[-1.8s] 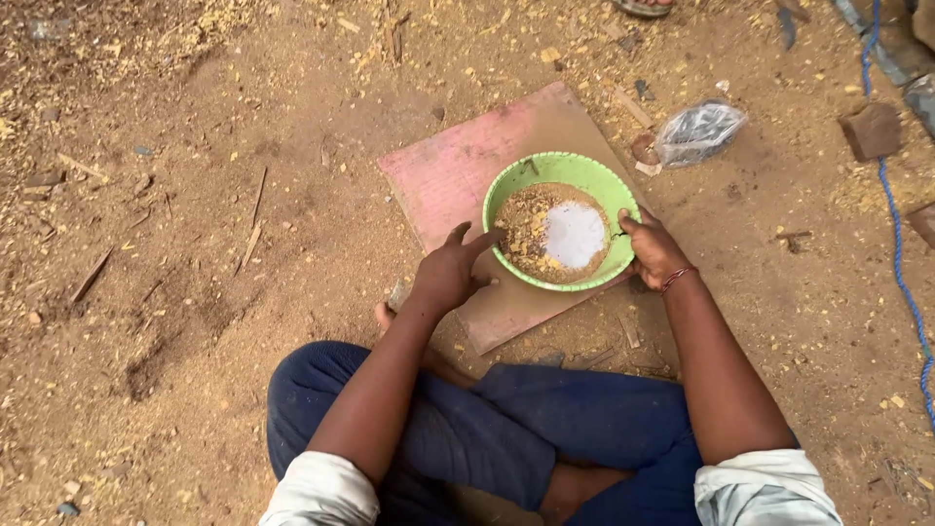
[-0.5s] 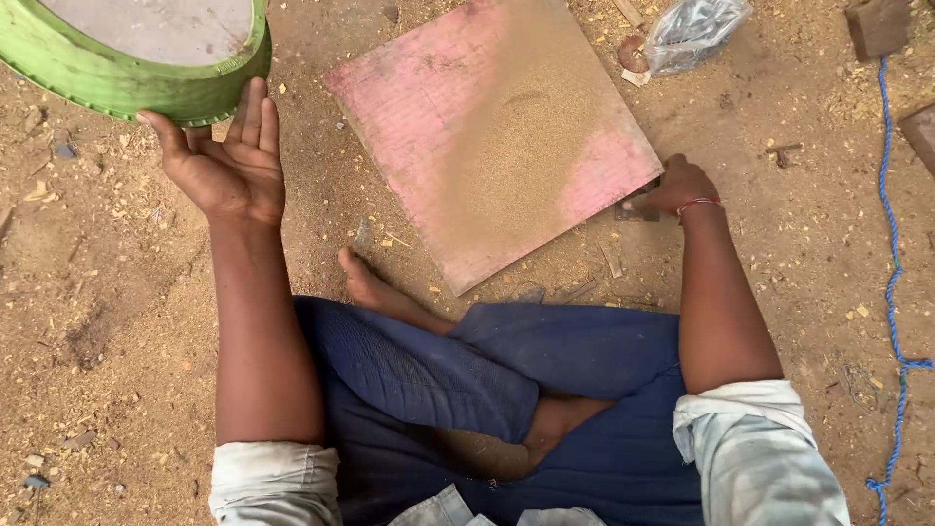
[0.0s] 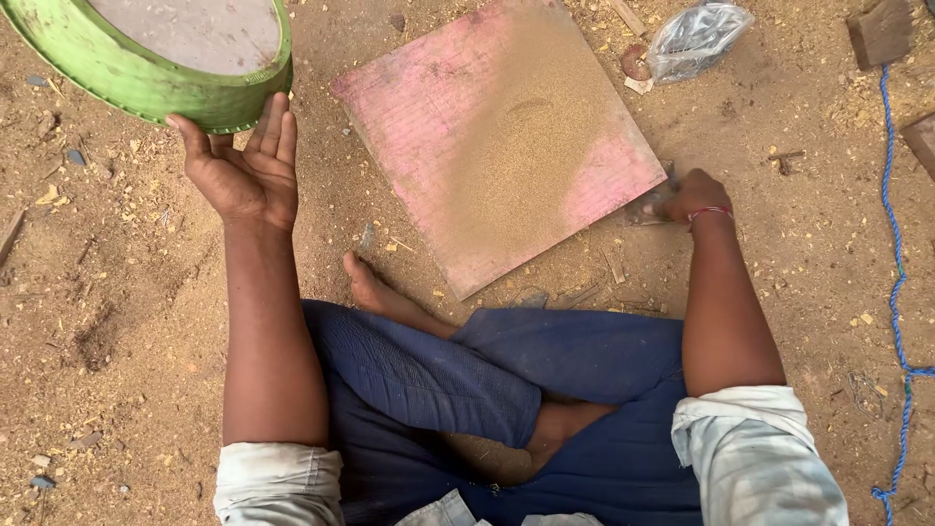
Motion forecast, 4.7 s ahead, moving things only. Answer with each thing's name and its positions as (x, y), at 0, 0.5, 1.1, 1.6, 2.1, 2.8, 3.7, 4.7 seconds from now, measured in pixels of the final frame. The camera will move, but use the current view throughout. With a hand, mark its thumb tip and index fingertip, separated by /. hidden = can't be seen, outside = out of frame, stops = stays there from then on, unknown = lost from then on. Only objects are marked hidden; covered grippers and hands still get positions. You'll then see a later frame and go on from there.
green plastic sieve: (158, 41) (186, 42) (193, 40) (247, 53) (258, 70) (284, 91) (278, 96) (278, 98)
flat dark metal scraper: (652, 202) (691, 124) (656, 100) (548, 54) (585, 96) (502, 228) (500, 111) (466, 214)
left hand: (160, 117)/(218, 104) (184, 114)/(241, 107) (200, 113)/(255, 113) (222, 96)/(275, 107) (229, 99)/(281, 105) (240, 101)/(285, 101) (235, 106)/(282, 103) (231, 106)/(281, 101)
right hand: (642, 212)/(698, 180) (711, 137)/(713, 130) (665, 110)/(665, 103) (559, 66)/(555, 53) (585, 106)/(587, 98) (512, 227)/(515, 217) (507, 126)/(516, 120) (481, 214)/(475, 202)

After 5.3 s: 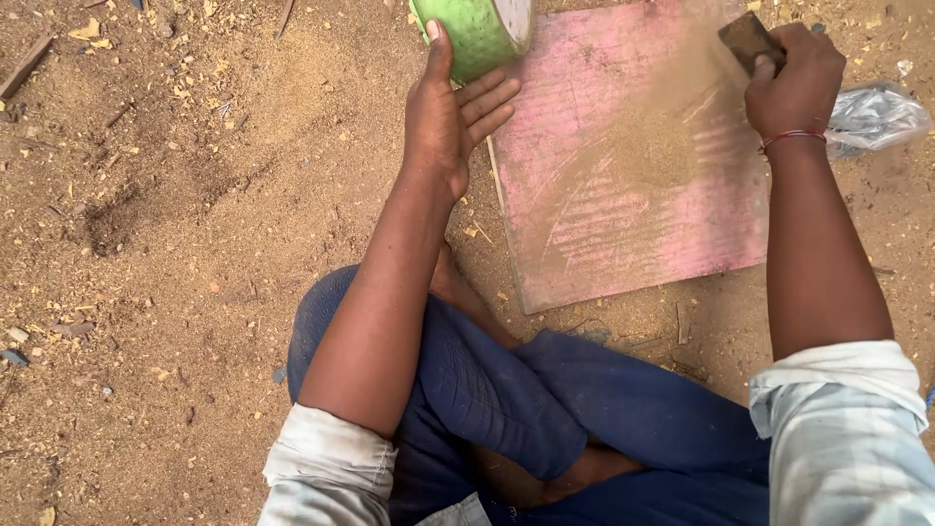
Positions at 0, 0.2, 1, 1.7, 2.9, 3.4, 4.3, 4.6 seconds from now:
green plastic sieve: (473, 29) (479, 35) (487, 23) outside (574, 86) (581, 82) (592, 16) (592, 16)
flat dark metal scraper: (749, 42) (734, 56) (703, 148) (749, 225) (821, 498) (812, 509) outside (693, 291)
left hand: (439, 39)/(461, 47) (446, 38)/(464, 48) (461, 38)/(487, 50) (489, 47)/(499, 62) (520, 151)/(510, 133) (526, 173)/(520, 144) (612, 221)/(610, 216) (607, 207)/(608, 200)
right hand: (764, 66)/(770, 50) (760, 77)/(754, 54) (706, 162)/(714, 149) (752, 241)/(762, 225) (808, 513)/(825, 508) (813, 524)/(826, 515) outside (704, 302)/(706, 280)

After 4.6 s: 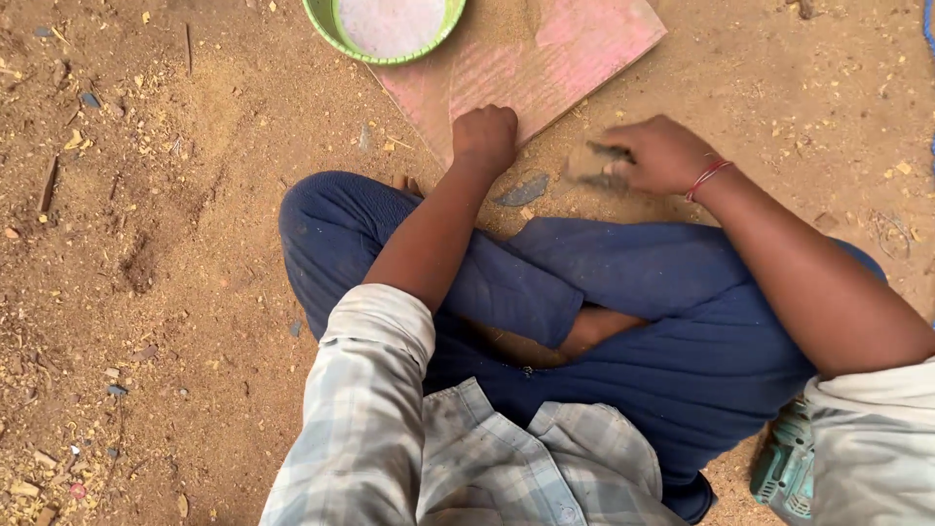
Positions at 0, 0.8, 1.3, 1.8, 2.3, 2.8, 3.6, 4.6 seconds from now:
flat dark metal scraper: (599, 165) (563, 157) (702, 78) (644, 83) (643, 14) (621, 61) (572, 13) (650, 125)
pink square board: (504, 41) (504, 41) (504, 41) (504, 41) (504, 41) (459, 22) (404, 5) outside
left hand: (500, 137)/(500, 131) (499, 177)/(486, 163) (517, 199)/(518, 196) (504, 146)/(490, 127) (566, 177)/(511, 109) (472, 89)/(470, 67) (408, 71)/(406, 54) (575, 164)/(594, 122)
right hand: (612, 169)/(606, 149) (570, 160)/(580, 153) (680, 88)/(696, 93) (663, 91)/(660, 75) (667, 54)/(660, 11) (658, 66)/(632, 46) (592, 34)/(574, 14) (674, 141)/(674, 126)

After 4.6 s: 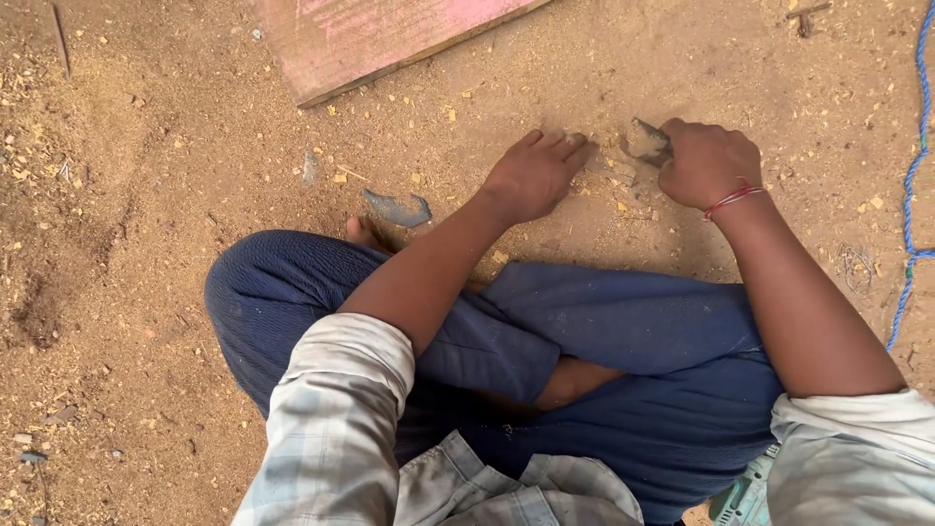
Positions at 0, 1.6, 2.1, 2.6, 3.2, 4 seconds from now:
green plastic sieve: hidden hidden hidden hidden (469, 68) (460, 94)
flat dark metal scraper: (647, 142) (620, 147) (609, 90) (536, 123) (634, 84) (608, 124)
right hand: (672, 164)/(673, 144) (616, 181)/(634, 158) (644, 119)/(620, 87) (579, 124)/(552, 107) (642, 110)/(629, 88) (613, 145)/(632, 147)

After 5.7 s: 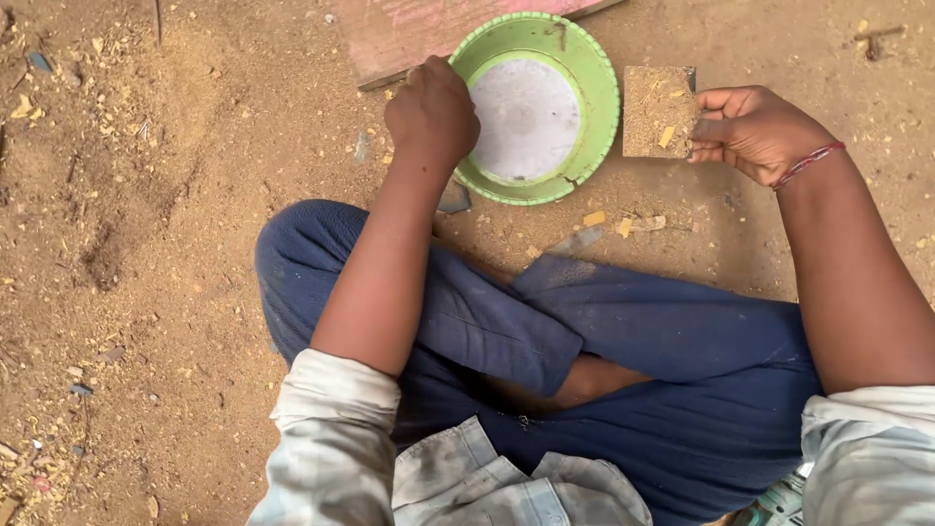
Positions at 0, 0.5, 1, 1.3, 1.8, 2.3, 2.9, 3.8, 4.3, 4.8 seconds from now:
flat dark metal scraper: (657, 111) (539, 99) (668, 29) (927, 80) (894, 129) (865, 171) (753, 168) (705, 175) (636, 214) (671, 183)
left hand: (467, 102)/(438, 82) (466, 93)/(443, 73) (472, 99)/(445, 73) (460, 89)/(446, 81) (478, 113)/(449, 74) (485, 109)/(458, 63) (630, 272)/(650, 223) (601, 259)/(619, 227) (570, 306)/(574, 293) (593, 273)/(613, 234)
right hand: (686, 127)/(672, 112) (561, 116)/(573, 91) (692, 54)/(690, 47) (904, 113)/outside (849, 161)/(860, 144) (851, 224)/(862, 215) (736, 200)/(752, 203) (711, 204)/(732, 194) (647, 235)/(656, 229) (680, 202)/(700, 197)

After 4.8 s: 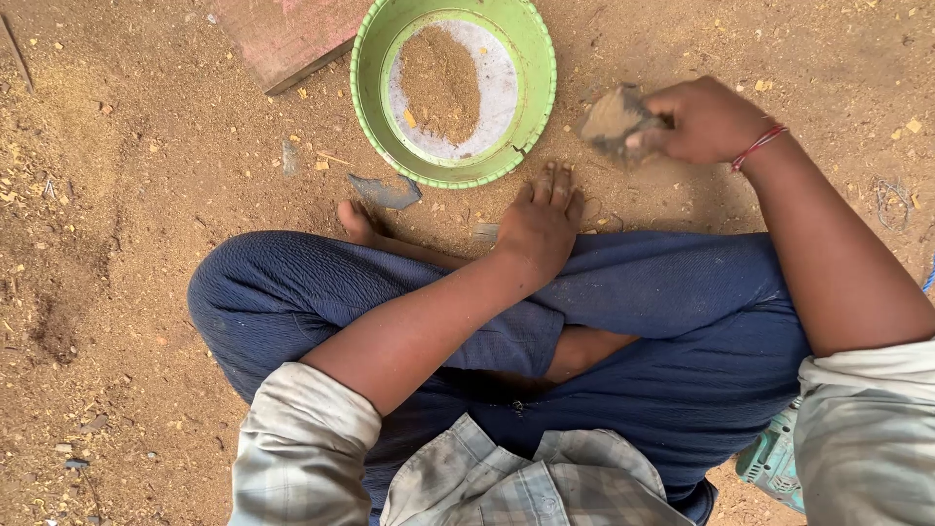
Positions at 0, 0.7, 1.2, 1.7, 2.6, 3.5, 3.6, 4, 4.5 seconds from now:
green plastic sieve: (453, 85) (455, 82) (404, 98) (410, 91) (460, 92) (441, 99) stops
flat dark metal scraper: (618, 123) (582, 149) (598, 101) (608, 78) (632, 126) (637, 46) (691, 13) (673, 70) (695, 95)
left hand: (558, 238)/(570, 192) (511, 161)/(511, 152) (443, 177)/(439, 168) (442, 164)/(441, 158) (519, 170)/(520, 175) (596, 150)/(582, 95) (601, 131)/(588, 73) (615, 108)/(600, 44) (680, 99)/(646, 43)
right hand: (631, 141)/(651, 130) (590, 162)/(601, 154) (600, 118)/(602, 109) (601, 97)/(616, 92) (650, 131)/(649, 101) (680, 46)/(655, 40) (701, 39)/(694, 29) (682, 104)/(691, 82) (694, 109)/(707, 110)

